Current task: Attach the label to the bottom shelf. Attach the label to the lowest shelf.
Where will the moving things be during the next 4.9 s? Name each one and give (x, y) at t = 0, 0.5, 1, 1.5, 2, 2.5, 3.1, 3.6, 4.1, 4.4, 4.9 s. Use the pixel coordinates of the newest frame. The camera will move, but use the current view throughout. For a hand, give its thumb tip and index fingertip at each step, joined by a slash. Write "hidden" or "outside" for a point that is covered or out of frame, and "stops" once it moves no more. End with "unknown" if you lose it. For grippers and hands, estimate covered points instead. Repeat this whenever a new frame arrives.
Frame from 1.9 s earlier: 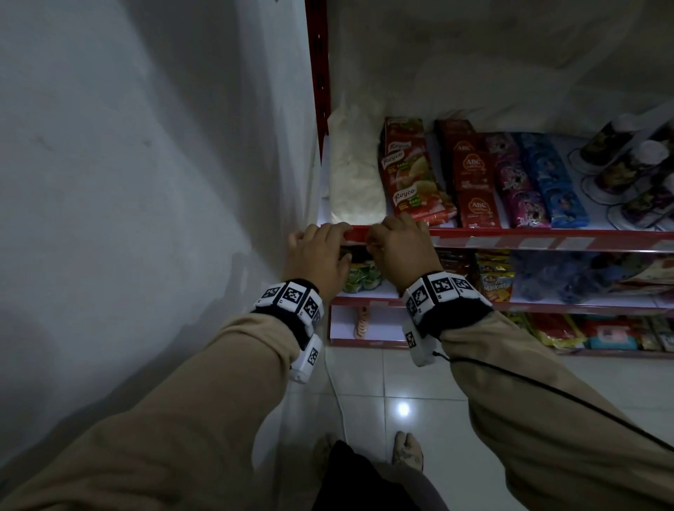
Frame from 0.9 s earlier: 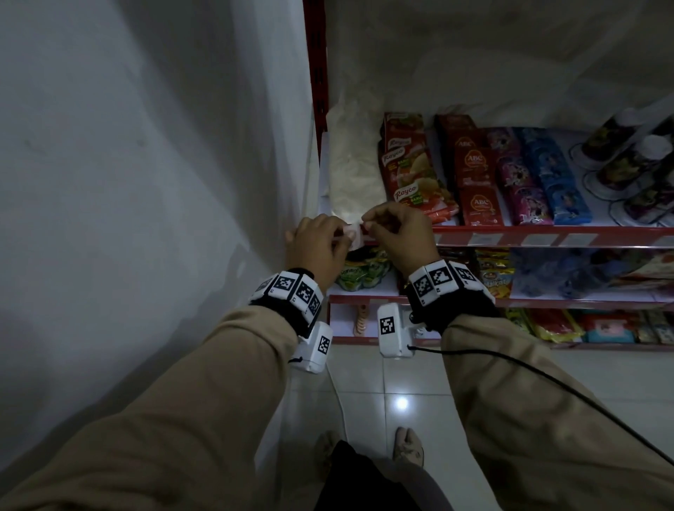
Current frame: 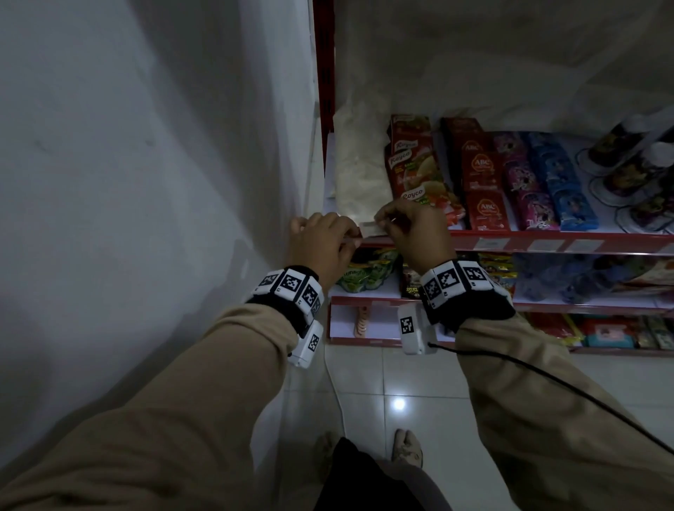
small white price label: (371, 229) (364, 237) (366, 243) (366, 241) (365, 238) (365, 238) (365, 238) hidden hidden hidden hidden
left hand: (355, 239)/(353, 230) (352, 239)/(349, 232) (350, 243)/(346, 239) (351, 237)/(346, 234) (332, 245)/(342, 235) (345, 275)/(350, 247) (375, 321)/(374, 305) (378, 307)/(378, 293) (375, 312)/(376, 297) (370, 314)/(373, 302) (367, 312)/(367, 304)
right hand: (385, 221)/(378, 219) (381, 236)/(376, 230) (386, 241)/(383, 236) (384, 240)/(385, 235) (404, 250)/(391, 232) (433, 274)/(419, 254) (414, 328)/(408, 312) (398, 314)/(400, 300) (386, 304)/(400, 299) (384, 308)/(392, 300) (385, 308)/(385, 299)

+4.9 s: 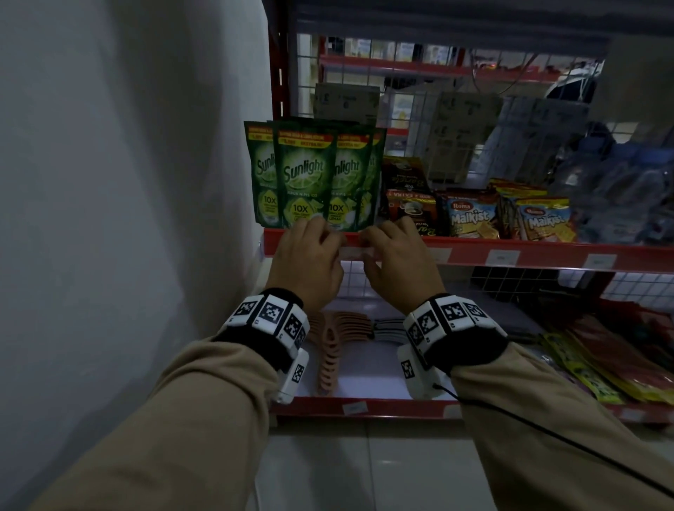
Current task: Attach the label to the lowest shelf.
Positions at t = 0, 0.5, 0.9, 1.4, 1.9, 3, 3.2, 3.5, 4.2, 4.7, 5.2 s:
small white price label: (353, 253) (376, 222) (363, 230) (340, 222) (329, 230) (326, 248) stops
left hand: (332, 261)/(333, 244) (342, 233)/(338, 227) (343, 237)/(339, 233) (308, 237)/(308, 231) (311, 231)/(310, 211) (311, 241)/(305, 239) (307, 242)/(307, 235) (305, 243)/(302, 238) (310, 242)/(307, 233) (405, 265)/(403, 240) (405, 255)/(403, 244)
right hand: (367, 254)/(365, 238) (377, 228)/(380, 220) (356, 236)/(362, 221) (354, 217)/(352, 216) (345, 228)/(338, 223) (341, 246)/(336, 237) (343, 246)/(337, 237) (341, 247)/(338, 239) (376, 253)/(377, 236) (442, 262)/(440, 241) (431, 245)/(428, 239)

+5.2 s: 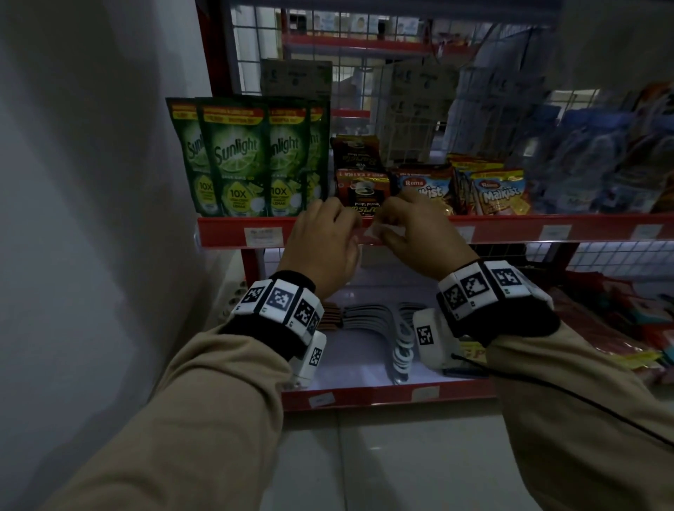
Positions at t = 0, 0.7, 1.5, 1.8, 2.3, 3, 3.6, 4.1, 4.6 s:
small white price label: (377, 231) (377, 215) (379, 235) stops
left hand: (353, 238)/(351, 226) (358, 220)/(352, 217) (361, 226)/(356, 224) (361, 226)/(353, 223) (353, 228)/(350, 223) (389, 384)/(396, 350) (393, 423)/(399, 380) (393, 429)/(401, 391) (398, 429)/(405, 393)
right hand: (380, 225)/(378, 219) (392, 203)/(384, 201) (398, 229)/(393, 223) (397, 232)/(392, 225) (410, 230)/(402, 224) (431, 371)/(428, 362) (437, 424)/(424, 394) (431, 411)/(426, 395) (433, 413)/(426, 395)

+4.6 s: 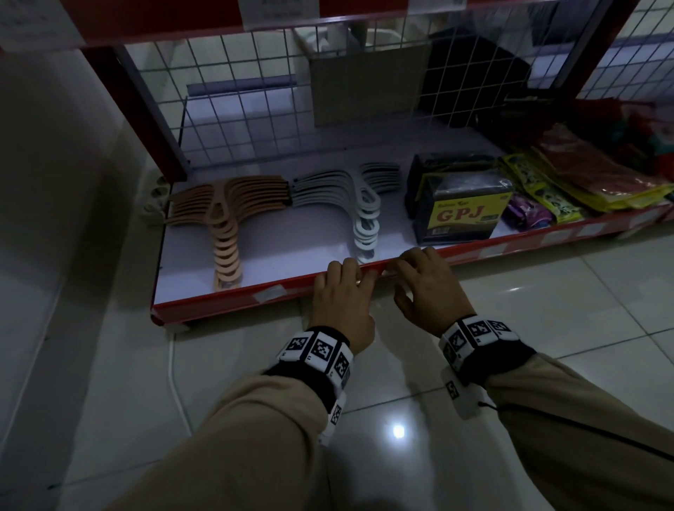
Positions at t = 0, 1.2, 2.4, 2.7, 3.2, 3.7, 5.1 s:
left hand: (362, 312)/(371, 273) (367, 321)/(376, 275) (368, 275)/(362, 273) (370, 278)/(363, 278) (374, 284)/(360, 278) (364, 276)/(360, 266) (362, 275)/(358, 276)
right hand: (404, 290)/(396, 271) (399, 278)/(396, 268) (394, 265)/(395, 258) (390, 278)/(394, 275) (394, 269)/(389, 264) (398, 268)/(389, 263) (400, 271)/(397, 269)

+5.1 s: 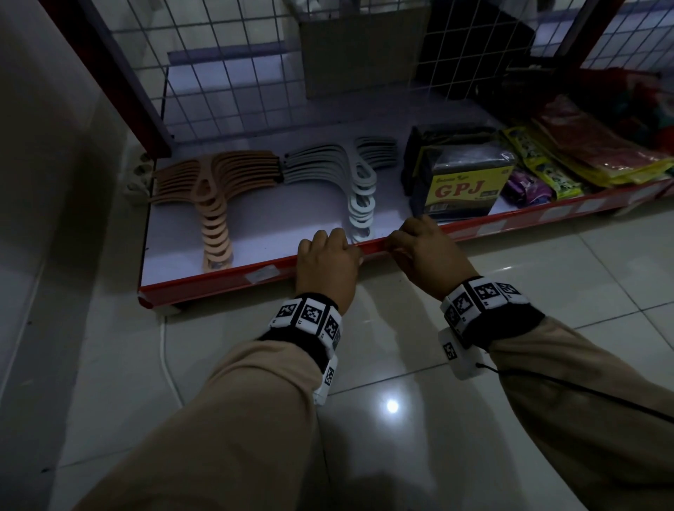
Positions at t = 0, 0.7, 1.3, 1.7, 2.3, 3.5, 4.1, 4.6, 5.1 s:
small white price label: (262, 274) (262, 274) (262, 274) (262, 274) (254, 269) (246, 271) (238, 270) (237, 282) (234, 283)
left hand: (358, 254)/(354, 256) (311, 266)/(315, 253) (243, 306)/(235, 273) (209, 309)/(202, 268) (215, 320)/(211, 284) (208, 286)/(208, 283) (204, 289)/(202, 270) (204, 290)/(203, 284) (201, 301)/(204, 286)
right hand: (397, 250)/(393, 248) (375, 273)/(366, 250) (285, 301)/(288, 266) (278, 299)/(276, 269) (242, 275)/(237, 262) (239, 267)/(230, 266) (233, 268)/(225, 262) (245, 287)/(238, 276) (257, 279)/(243, 274)

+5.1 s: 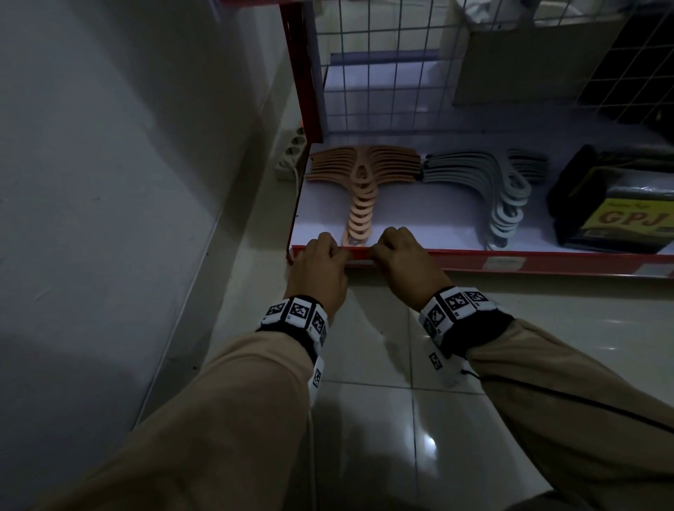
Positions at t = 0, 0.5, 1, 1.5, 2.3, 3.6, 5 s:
left hand: (339, 269)/(342, 257) (337, 278)/(342, 256) (333, 278)/(341, 256) (358, 259)/(356, 247) outside outside outside
right hand: (388, 263)/(376, 255) (397, 267)/(377, 252) (405, 267)/(386, 250) (447, 254)/(432, 239) outside outside outside

